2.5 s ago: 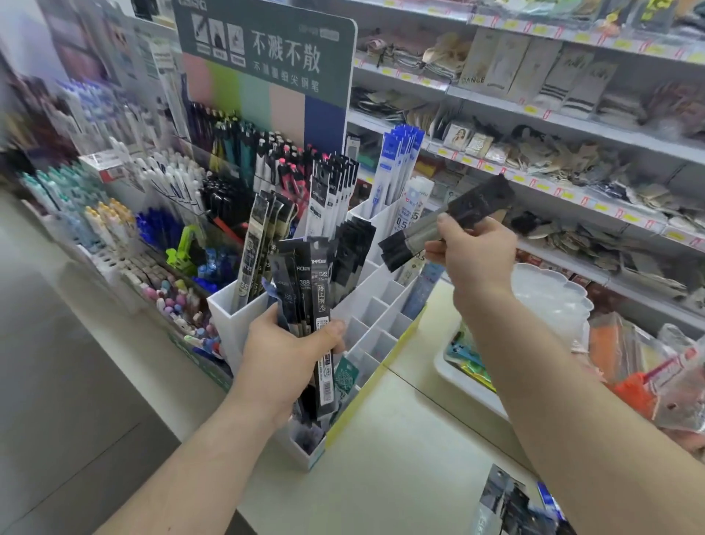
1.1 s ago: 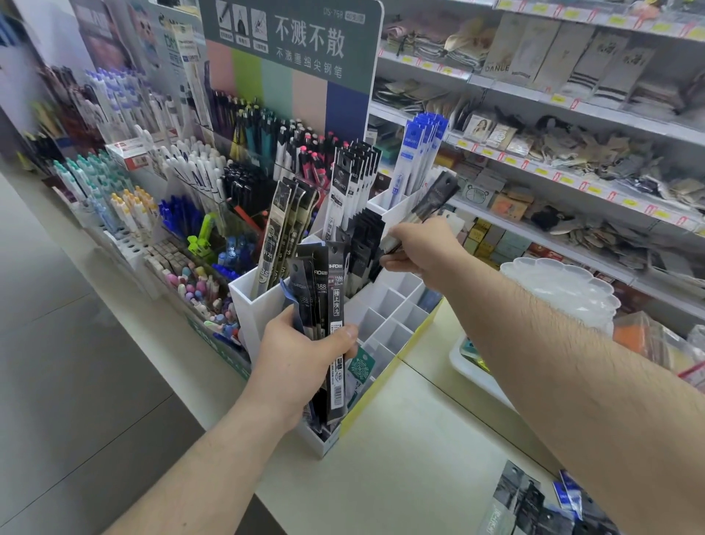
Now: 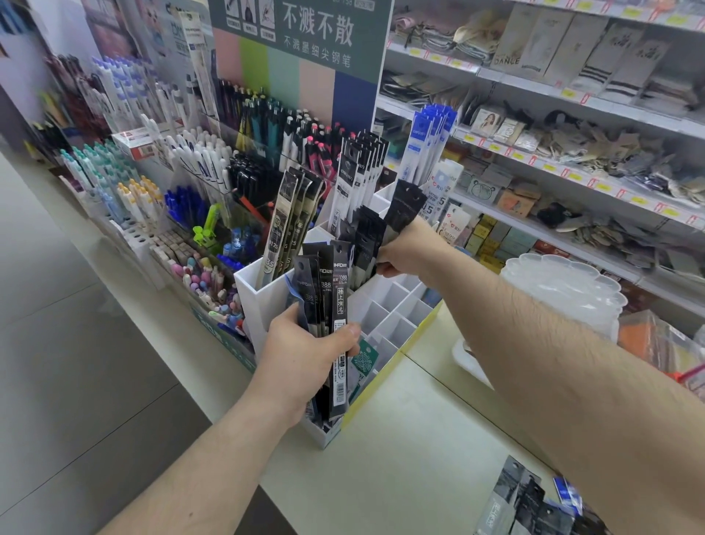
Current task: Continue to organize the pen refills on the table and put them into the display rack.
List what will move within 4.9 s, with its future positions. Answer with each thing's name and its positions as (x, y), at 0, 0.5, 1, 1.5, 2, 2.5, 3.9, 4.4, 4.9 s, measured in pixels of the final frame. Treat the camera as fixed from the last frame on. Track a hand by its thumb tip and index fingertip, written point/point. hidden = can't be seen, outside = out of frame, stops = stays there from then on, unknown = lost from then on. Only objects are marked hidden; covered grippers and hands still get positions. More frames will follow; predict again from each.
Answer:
small bunch of black refill packs: (394, 223) (368, 242) stops
bundle of assorted refill packs: (327, 327) (328, 328) (357, 347) (403, 387) (427, 397) (433, 401) (395, 374) (462, 399) (434, 393)
left hand: (354, 325)/(344, 320) (357, 327)/(347, 320) (391, 349)/(383, 337) (417, 385)/(440, 368) (443, 402)/(460, 381) (445, 402)/(461, 395) (415, 361)/(428, 366) (479, 431)/(483, 398) (451, 406)/(464, 386)
right hand: (378, 257)/(375, 250) (383, 256)/(378, 267) (390, 278)/(389, 275) (465, 341)/(456, 348) (431, 371)/(440, 375) (462, 377)/(465, 380) (499, 372)/(507, 372) (477, 363)/(487, 369) (469, 379)/(483, 365)

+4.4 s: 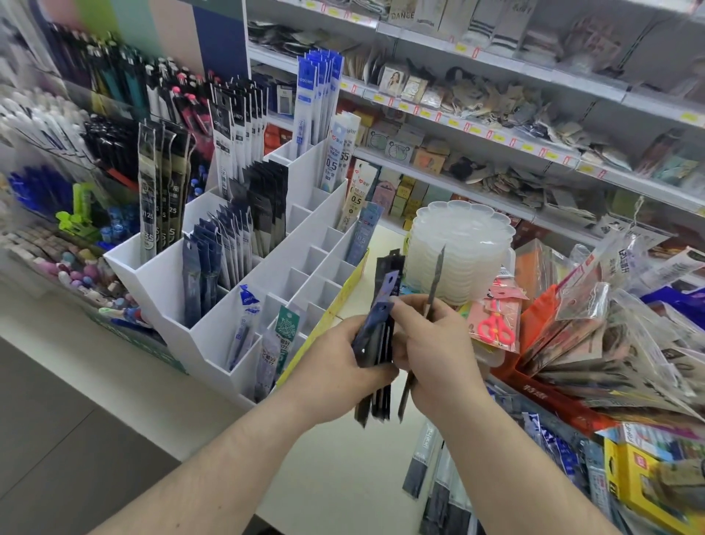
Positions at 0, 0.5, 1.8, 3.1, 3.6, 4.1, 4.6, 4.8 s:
bundle of assorted refill packs: (377, 340) (351, 341) (316, 332) (320, 336) (317, 341) (245, 302) (210, 291) (218, 292)
few black and grey refill packs: hidden (381, 327) (355, 321) (354, 331) (355, 340) (370, 265) (346, 167) (328, 168)
left hand: (395, 365)/(396, 336) (369, 349)/(379, 329) (341, 337)/(338, 317) (353, 343)/(353, 326) (346, 349)/(351, 332) (282, 299)/(282, 294) (237, 286)/(239, 276) (243, 286)/(247, 278)
right hand: (387, 304)/(395, 308) (380, 320)/(391, 304) (360, 300)/(353, 308) (354, 318)/(348, 323) (346, 321)/(345, 331) (369, 252)/(374, 256) (341, 169)/(341, 174) (321, 171)/(322, 180)

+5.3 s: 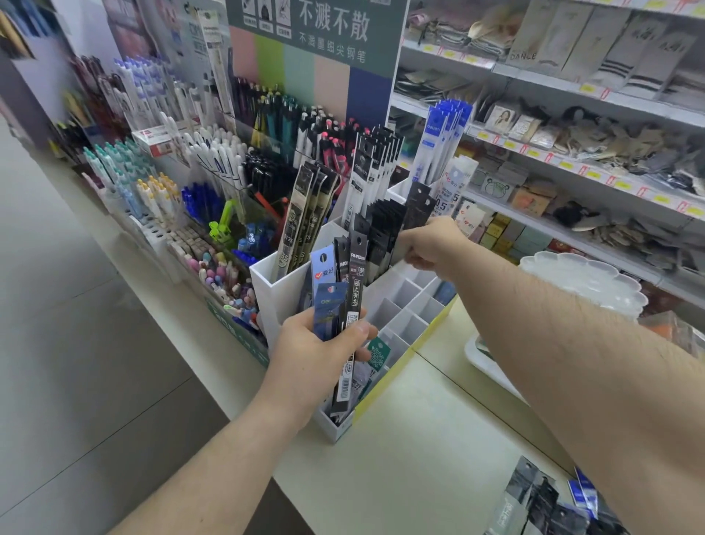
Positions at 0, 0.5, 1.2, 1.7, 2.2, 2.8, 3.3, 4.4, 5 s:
bundle of assorted refill packs: (339, 320) (362, 334) (394, 363) (403, 369) (405, 364) (409, 370) (399, 371) (383, 360) (387, 355)
few black refill packs with barcodes: hidden hidden (451, 368) (453, 387) (469, 377) (453, 382) (469, 395) (444, 364) (440, 353)
left hand: (361, 322)/(364, 315) (396, 336)/(395, 330) (417, 365)/(435, 361) (434, 368)/(431, 352) (427, 359)/(436, 355) (442, 374)/(451, 376) (430, 377)/(445, 373) (418, 373)/(433, 363) (421, 373)/(429, 359)
right hand: (403, 258)/(413, 243) (415, 277)/(414, 278) (441, 343)/(436, 353) (435, 357)/(435, 368) (451, 360)/(453, 356) (443, 359)/(433, 354) (460, 370)/(449, 359) (441, 343)/(438, 346) (451, 323)/(447, 328)

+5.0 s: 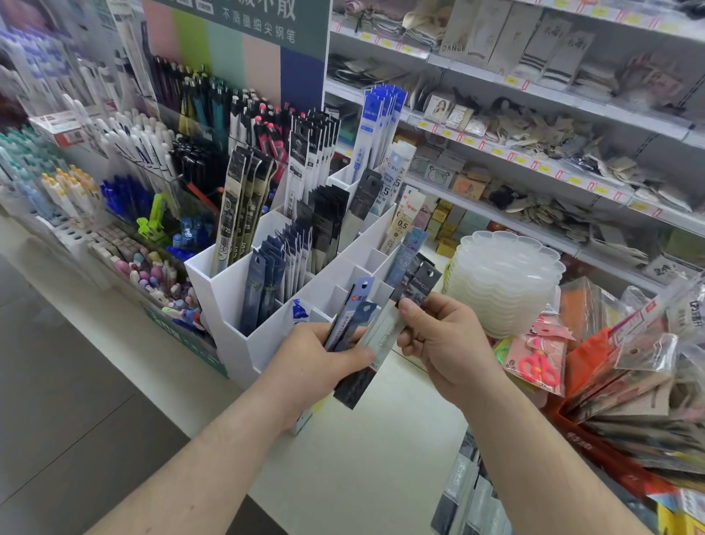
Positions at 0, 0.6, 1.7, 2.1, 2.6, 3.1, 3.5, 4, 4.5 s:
bundle of assorted refill packs: (339, 340) (341, 340) (297, 306) (302, 323) (319, 331) hidden hidden hidden hidden
few black refill packs with barcodes: (387, 330) (401, 316) (409, 210) (359, 204) stops
dark blue refill pack: hidden hidden hidden (308, 329) (326, 341) (349, 344) (345, 278) (261, 282) (265, 285)
light blue refill pack: hidden hidden (289, 284) (295, 315) (313, 320) (323, 338) (235, 334) (206, 337) (247, 335)
left hand: (373, 353)/(380, 339) (394, 359)/(389, 338) (324, 291)/(335, 292) (312, 316)/(345, 306) (330, 318)/(358, 308) (342, 324)/(366, 321) (251, 313)/(270, 313) (194, 308)/(251, 301) (238, 306)/(274, 316)
right hand: (398, 302)/(395, 307) (409, 298)/(413, 303) (410, 200)/(409, 212) (352, 217)/(361, 223) (360, 228)/(365, 238) (366, 299)/(363, 311) (380, 245)/(376, 258) (277, 265)/(292, 291) (287, 286)/(281, 275)

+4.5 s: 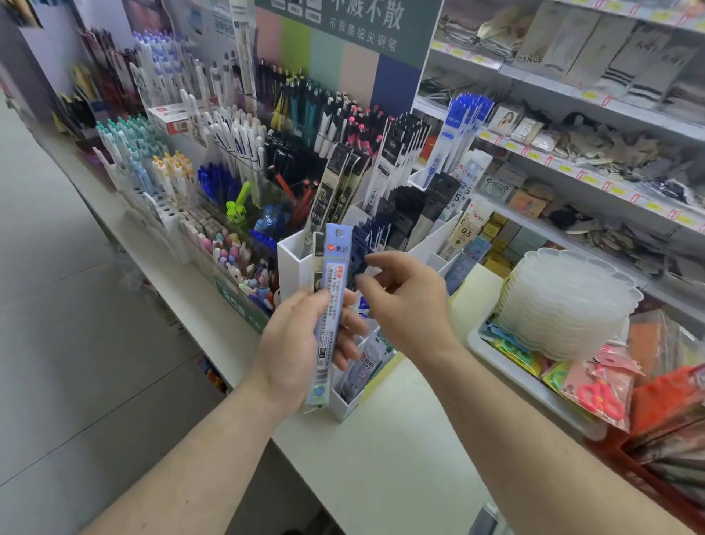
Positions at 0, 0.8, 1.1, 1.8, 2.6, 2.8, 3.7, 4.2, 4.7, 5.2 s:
black and gold refill pack: (318, 270) (391, 343) (400, 338) (346, 331) (329, 189) (322, 210) (327, 201) stops
light blue refill pack: (328, 314) (484, 346) (475, 344) (418, 298) (398, 157) (366, 182) (465, 285) (494, 276) (516, 184) (485, 247)
left hand: (323, 288)/(354, 301) (392, 305)/(425, 326) (403, 326)/(421, 311) (360, 296)/(391, 309) (283, 245)/(284, 212) (283, 244)/(280, 210) (427, 333)/(437, 330) (441, 302)/(446, 292) (445, 281)/(446, 255) (448, 295)/(451, 271)
right hand: (363, 276)/(360, 265) (497, 297)/(474, 314) (471, 317)/(443, 312) (367, 289)/(379, 289) (352, 156)/(358, 187) (327, 193)/(342, 220) (501, 230)/(447, 250) (503, 272)/(504, 279) (518, 186)/(512, 194) (497, 243)/(489, 247)

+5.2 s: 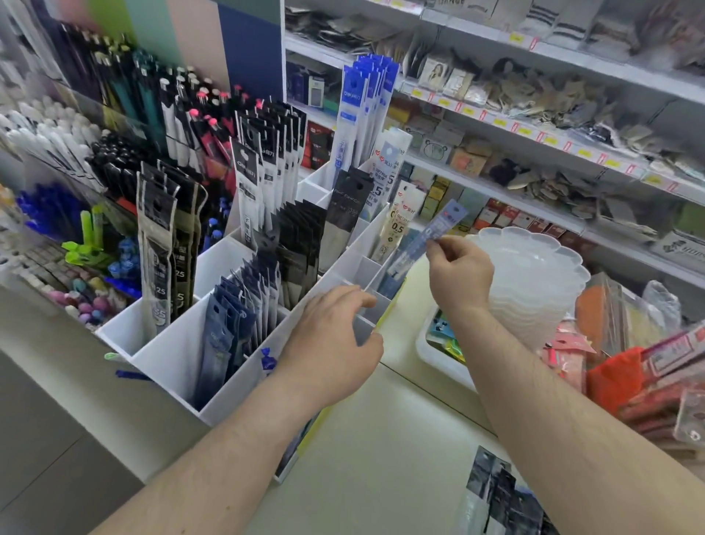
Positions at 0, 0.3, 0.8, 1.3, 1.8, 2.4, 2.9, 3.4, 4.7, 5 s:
light blue refill pack: (419, 246) (401, 264) stops
bunch of blue and black refill packs: hidden hidden hidden outside outside outside outside outside (394, 410) (404, 410)
several black and clear refill packs: hidden hidden (470, 520) (470, 520) outside (460, 523) (449, 516) (447, 515) outside (458, 529)
left hand: (376, 327)/(378, 293) (374, 339)/(374, 308) (414, 357)/(418, 323) (463, 458)/(463, 419) outside/(480, 482) outside/(468, 472) (473, 518)/(454, 465) (466, 499)/(442, 442) (429, 412)/(411, 394) (419, 425)/(411, 412)
right hand: (431, 240)/(422, 247) (405, 266)/(399, 271) (415, 306)/(407, 311) (536, 440)/(532, 443) outside outside outside outside (387, 487)/(418, 404) outside/(426, 497)

